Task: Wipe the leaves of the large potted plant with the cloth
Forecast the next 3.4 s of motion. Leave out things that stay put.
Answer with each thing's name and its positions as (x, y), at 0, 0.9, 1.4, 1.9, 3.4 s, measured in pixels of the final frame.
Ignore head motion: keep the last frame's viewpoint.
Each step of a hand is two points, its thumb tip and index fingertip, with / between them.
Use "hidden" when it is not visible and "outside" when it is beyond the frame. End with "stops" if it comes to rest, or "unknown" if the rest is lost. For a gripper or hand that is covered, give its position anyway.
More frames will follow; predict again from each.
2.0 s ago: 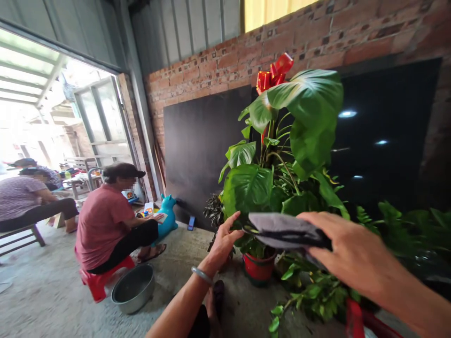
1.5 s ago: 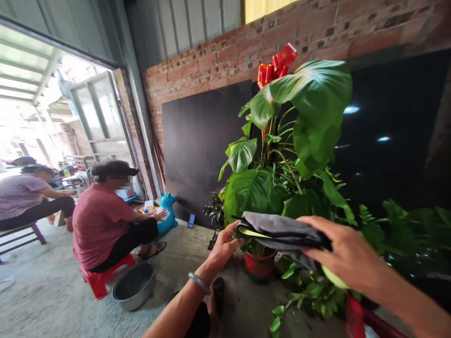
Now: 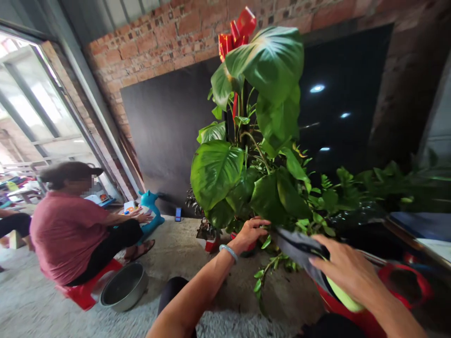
gray and yellow cloth: (304, 255) (313, 195) (316, 196) (288, 210) (246, 212)
left hand: (271, 233)/(272, 225) (268, 224)/(271, 217) (276, 239)/(277, 220) (249, 236)/(252, 228) (228, 235)/(229, 221)
right hand: (313, 250)/(309, 236) (316, 212)/(324, 201) (316, 214)/(327, 203) (284, 217)/(291, 203) (247, 224)/(256, 211)

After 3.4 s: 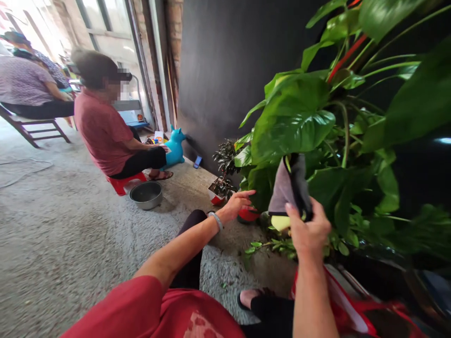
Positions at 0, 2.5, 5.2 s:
gray and yellow cloth: (289, 194) (271, 212) (250, 259)
left hand: (251, 204)/(256, 192) (253, 197)/(247, 201) (259, 209)/(263, 213)
right hand: (289, 206)/(299, 199) (278, 218)/(275, 218) (261, 250)/(262, 254)

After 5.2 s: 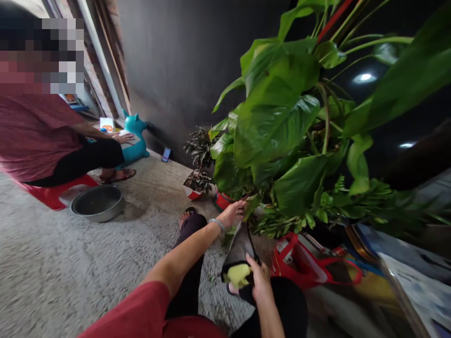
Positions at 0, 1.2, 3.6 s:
gray and yellow cloth: (239, 258) (289, 220) (240, 192)
left hand: (242, 202)/(246, 204) (247, 237)/(249, 229) (225, 167)/(224, 167)
right hand: (250, 247)/(250, 249) (286, 220)/(291, 216) (240, 189)/(250, 183)

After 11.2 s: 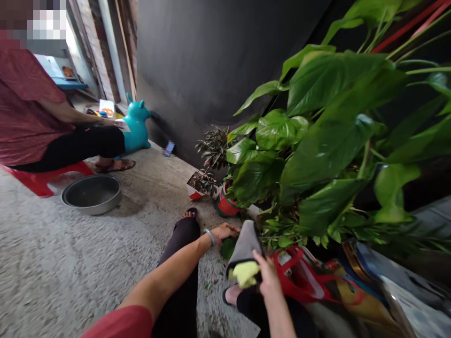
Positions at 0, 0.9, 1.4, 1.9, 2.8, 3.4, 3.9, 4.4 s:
gray and yellow cloth: (245, 255) (286, 205) (333, 208) (299, 224) (279, 260) (281, 257) (262, 266) (288, 263)
right hand: (256, 245)/(259, 246) (292, 211)/(300, 201) (336, 207)/(350, 199) (304, 224)/(312, 216) (293, 257)/(294, 257) (289, 241)/(289, 241) (278, 252)/(279, 252) (301, 257)/(301, 257)

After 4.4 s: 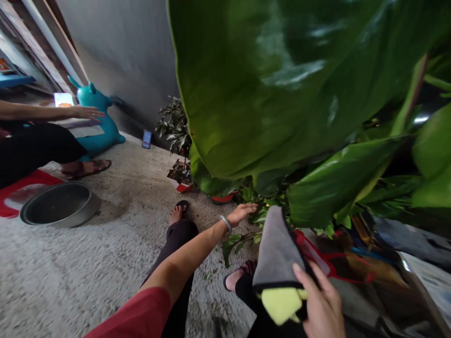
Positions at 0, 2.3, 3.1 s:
gray and yellow cloth: (279, 267) (362, 322) (285, 313)
left hand: (257, 208)/(258, 207) (282, 231)/(289, 208) (290, 337)/(277, 296)
right hand: (295, 261)/(297, 254) outside/(385, 319) outside/(274, 291)

